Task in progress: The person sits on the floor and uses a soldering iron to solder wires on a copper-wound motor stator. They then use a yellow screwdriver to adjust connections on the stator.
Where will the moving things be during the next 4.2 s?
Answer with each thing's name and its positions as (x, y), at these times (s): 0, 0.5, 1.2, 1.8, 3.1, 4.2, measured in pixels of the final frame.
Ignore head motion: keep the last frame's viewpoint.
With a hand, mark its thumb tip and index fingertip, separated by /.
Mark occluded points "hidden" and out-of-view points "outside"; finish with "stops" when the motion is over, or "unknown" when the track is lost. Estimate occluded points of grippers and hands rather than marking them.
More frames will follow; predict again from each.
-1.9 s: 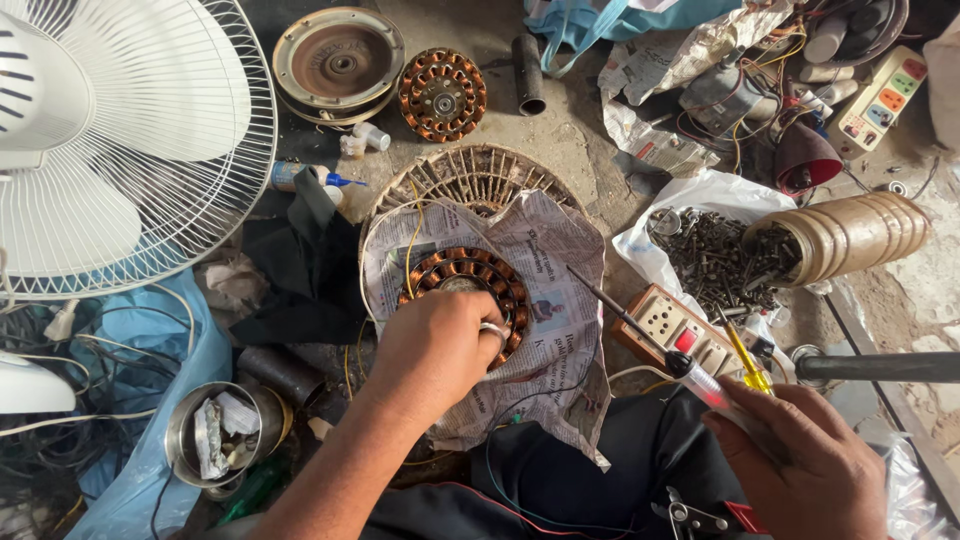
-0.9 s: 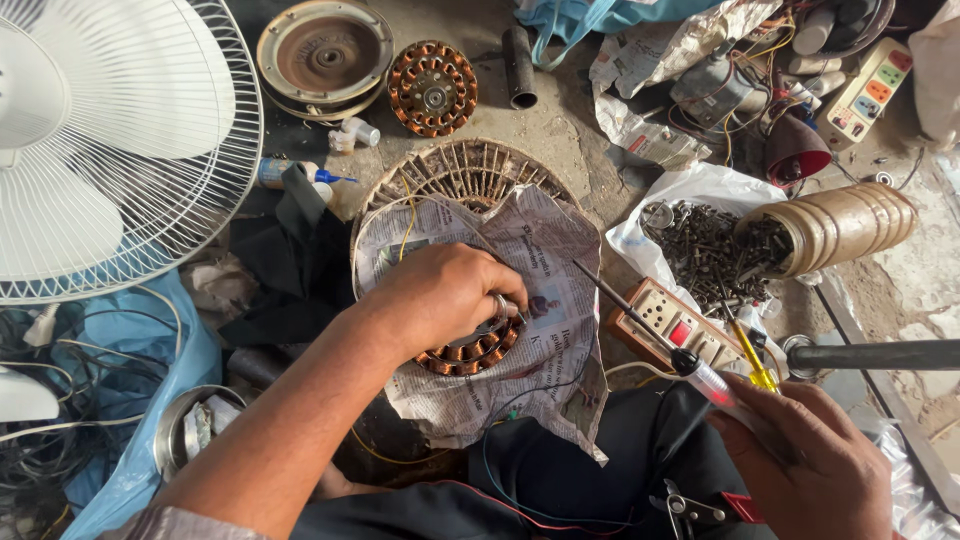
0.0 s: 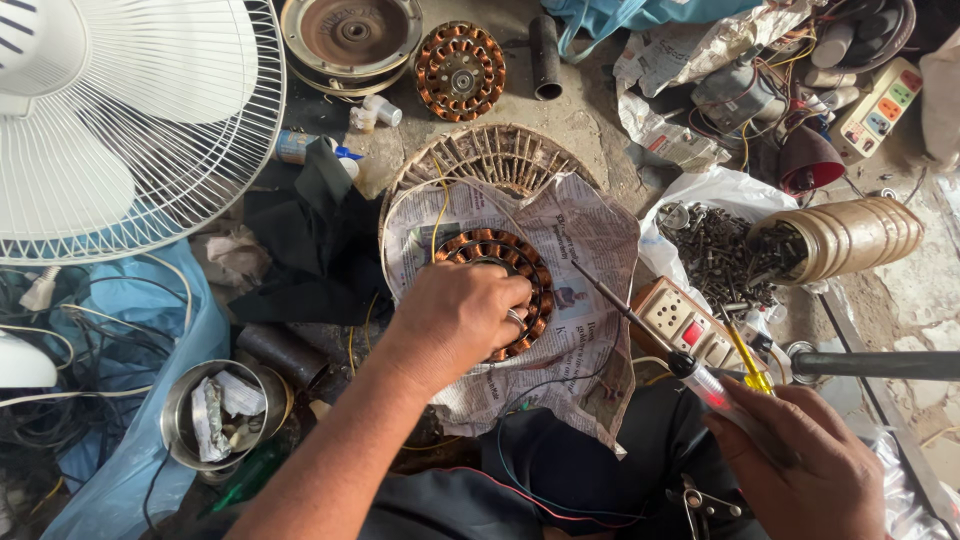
soldering iron: (682, 364) (663, 381) (645, 380) stops
yellow screwdriver: (747, 359) (726, 370) (703, 366) (712, 355) (716, 359) (708, 364)
right hand: (718, 424)/(738, 387) (703, 438)/(720, 397) (691, 443)/(701, 397) (711, 440)/(702, 391) (710, 444)/(711, 396) (705, 447)/(703, 403)

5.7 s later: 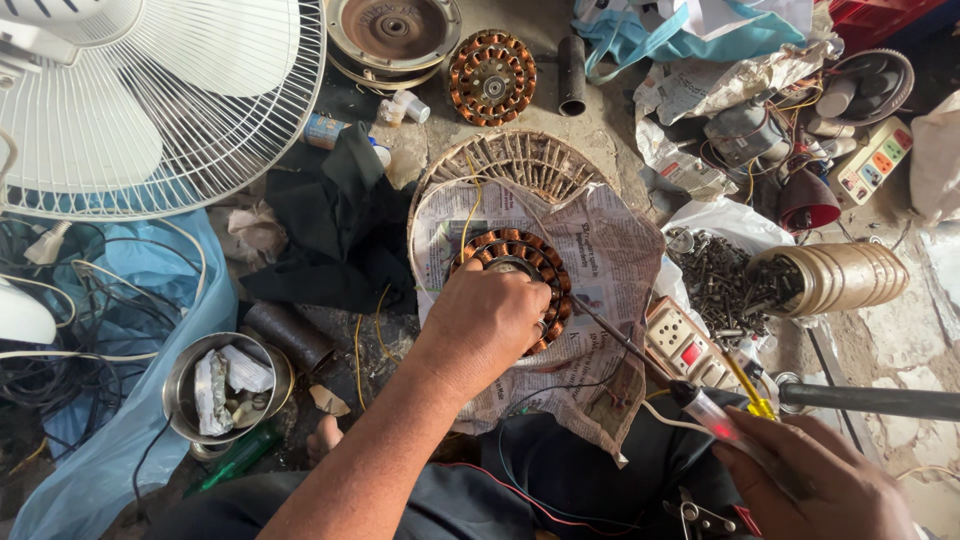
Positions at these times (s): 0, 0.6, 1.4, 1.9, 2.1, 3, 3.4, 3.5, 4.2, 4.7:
soldering iron: (682, 393) (708, 386) (667, 408) (667, 412) (667, 412) (667, 414) (665, 415) (664, 415) (664, 398) (660, 393)
yellow screwdriver: (747, 386) (755, 390) (698, 418) (694, 417) (692, 416) (692, 417) (691, 417) (691, 416) (729, 386) (725, 378)
coil of solder wire: (538, 326) (516, 281) (538, 261) (537, 263) (534, 263) (533, 262) (531, 262) (530, 262) (512, 299) (520, 317)
left hand: (538, 324)/(530, 314) (530, 273)/(523, 265) (545, 275)/(550, 246) (543, 277)/(548, 250) (541, 276)/(546, 250) (539, 276)/(548, 250) (539, 277)/(545, 250) (539, 278)/(545, 249) (503, 295)/(507, 281) (509, 308)/(515, 302)
right hand: (732, 461)/(741, 417) (747, 447)/(761, 431) (714, 455)/(699, 444) (716, 457)/(703, 445) (714, 458)/(704, 446) (717, 460)/(704, 444) (717, 462)/(703, 447) (718, 463)/(705, 447) (712, 459)/(717, 414) (711, 450)/(719, 410)

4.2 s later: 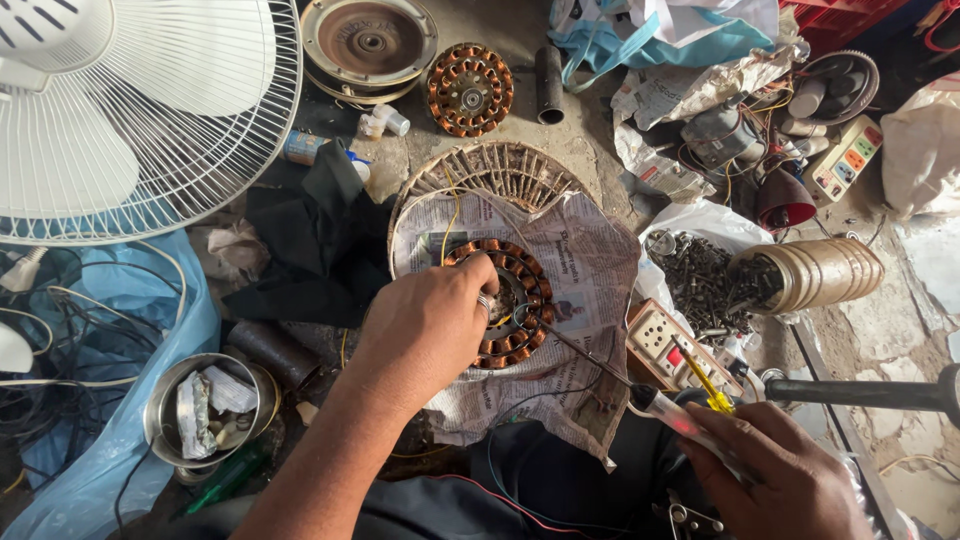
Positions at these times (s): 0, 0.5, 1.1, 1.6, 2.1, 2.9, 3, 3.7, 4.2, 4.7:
soldering iron: (643, 396) (639, 391) (640, 388) (640, 387) (641, 388) (658, 380) (657, 382) (640, 383) stops
yellow screwdriver: (705, 381) (700, 374) (702, 372) (704, 369) (705, 370) (725, 367) (722, 369) (703, 365) stops
coil of solder wire: (489, 305) (498, 322) (503, 322) hidden hidden hidden hidden hidden hidden hidden
left hand: (479, 301)/(483, 287) (486, 314)/(492, 308) (487, 315)/(493, 307) (497, 322)/(509, 318) (493, 320)/(501, 317) (501, 323)/(506, 324) stops
right hand: (692, 454)/(694, 410) (690, 445)/(696, 405) (695, 449)/(694, 404) (700, 450)/(694, 402) (702, 450)/(700, 403) (709, 439)/(717, 397) (705, 438)/(712, 396) (697, 441)/(699, 396) stops

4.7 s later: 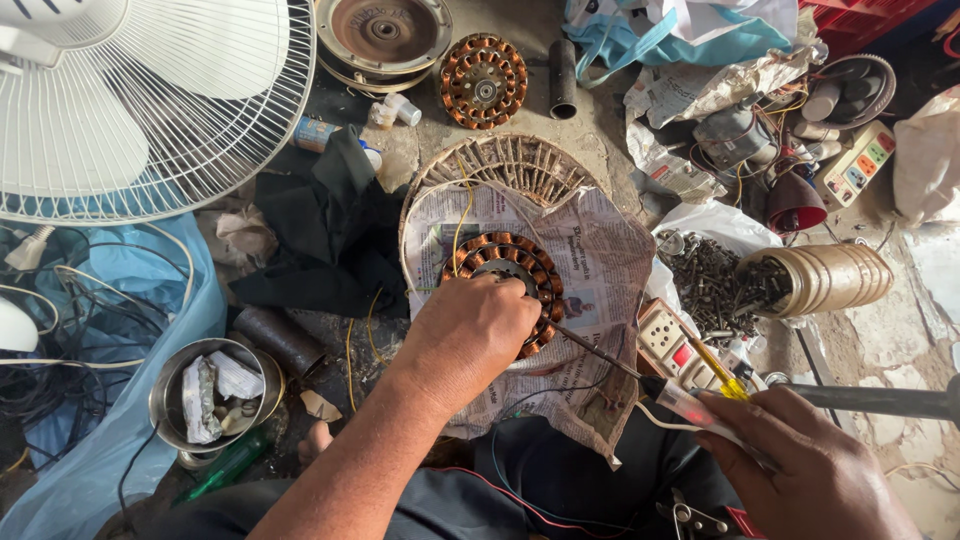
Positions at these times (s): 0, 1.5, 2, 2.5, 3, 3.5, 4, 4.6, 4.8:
soldering iron: (654, 387) (658, 388) (656, 382) (657, 380) (670, 374) (692, 367) (677, 380) (653, 389) (651, 388)
yellow screwdriver: (720, 370) (725, 370) (725, 367) (727, 366) (740, 360) (762, 360) (746, 370) (720, 372) (718, 371)
right hand: (710, 447)/(710, 402) (714, 445)/(706, 401) (716, 445)/(710, 396) (715, 440)/(717, 398) (727, 435)/(733, 390) (740, 430)/(748, 382) (730, 445)/(739, 394) (709, 447)/(716, 401) (708, 446)/(713, 401)

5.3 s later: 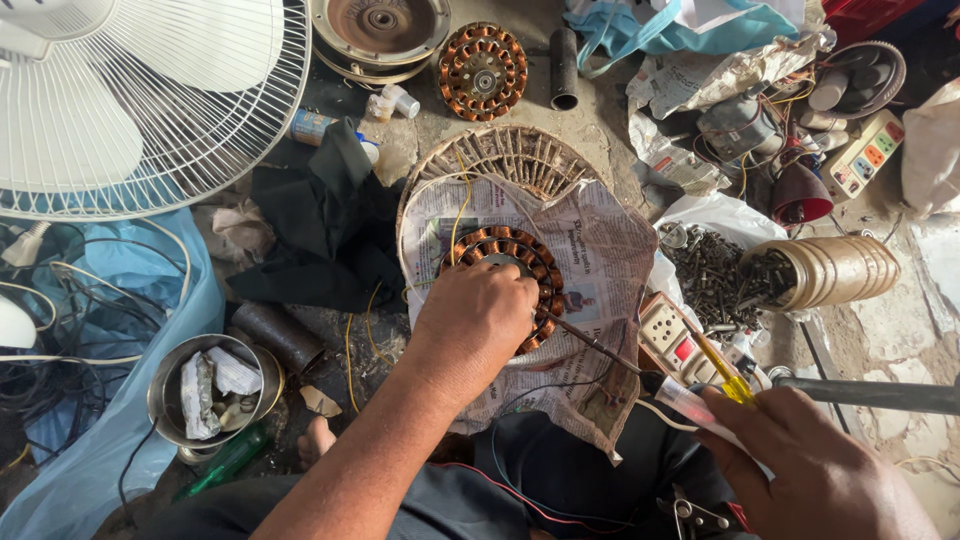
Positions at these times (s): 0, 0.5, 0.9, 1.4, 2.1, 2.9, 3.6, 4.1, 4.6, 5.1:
soldering iron: (653, 382) (661, 383) (696, 374) (710, 369) (655, 381) (725, 368) (728, 378) (722, 380) (716, 385) (711, 386)
yellow screwdriver: (723, 368) (735, 371) (770, 365) (784, 364) (723, 365) (796, 366) (793, 377) (787, 382) (779, 386) (774, 387)
left hand: (517, 308)/(515, 306) (515, 306)/(514, 305) (516, 306)/(515, 304) (512, 306)/(515, 303) (516, 304)/(517, 305) (515, 306)/(517, 302) (517, 304)/(521, 276) (519, 298)/(532, 279) (521, 297)/(538, 276) (525, 293)/(537, 284)
right hand: (721, 452)/(706, 397) (725, 450)/(710, 400) (743, 445)/(760, 395) (752, 439)/(774, 393) (715, 442)/(722, 399) (766, 438)/(787, 395) (761, 445)/(781, 409) (754, 443)/(775, 412) (749, 447)/(770, 417) (741, 442)/(763, 417)

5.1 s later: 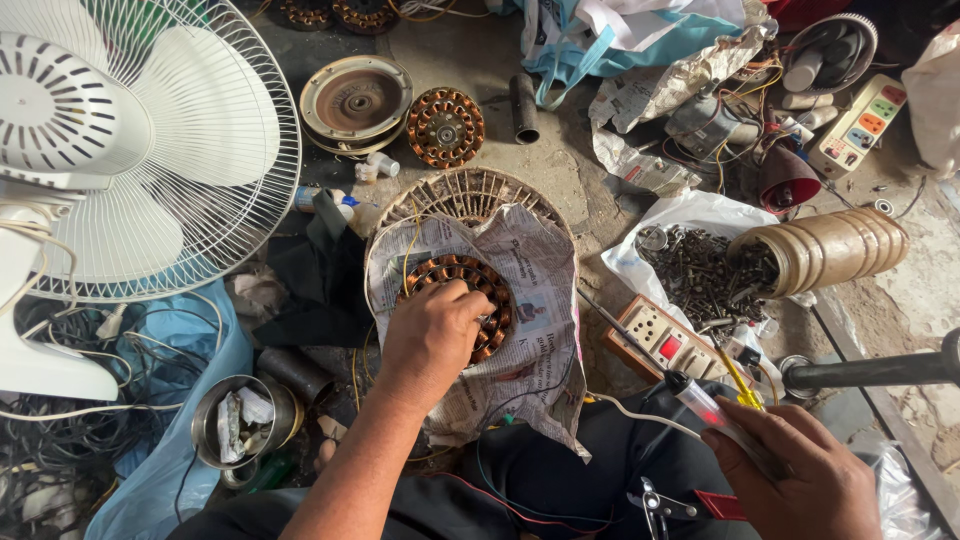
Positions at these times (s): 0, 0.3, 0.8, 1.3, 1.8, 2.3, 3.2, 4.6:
soldering iron: (677, 384) (678, 384) (677, 381) (674, 380) (672, 379) (670, 378) (585, 194) (483, 156)
yellow screwdriver: (738, 378) (738, 378) (736, 376) (733, 373) (730, 372) (729, 371) (601, 207) (544, 286)
coil of solder wire: (480, 320) (483, 319) (475, 339) (479, 331) (479, 328) (493, 340) hidden hidden
left hand: (476, 316)/(485, 307) (479, 320)/(487, 304) (471, 338)/(475, 323) (470, 328)/(483, 316) (478, 331)/(482, 318) (500, 332)/(490, 332) (513, 353)/(499, 317) (497, 354)/(494, 319)
right hand: (710, 437)/(732, 409) (710, 437)/(732, 409) (711, 438)/(730, 406) (708, 438)/(727, 406) (705, 434)/(726, 405) (707, 434)/(726, 401) (583, 205)/(592, 195) (520, 305)/(527, 290)

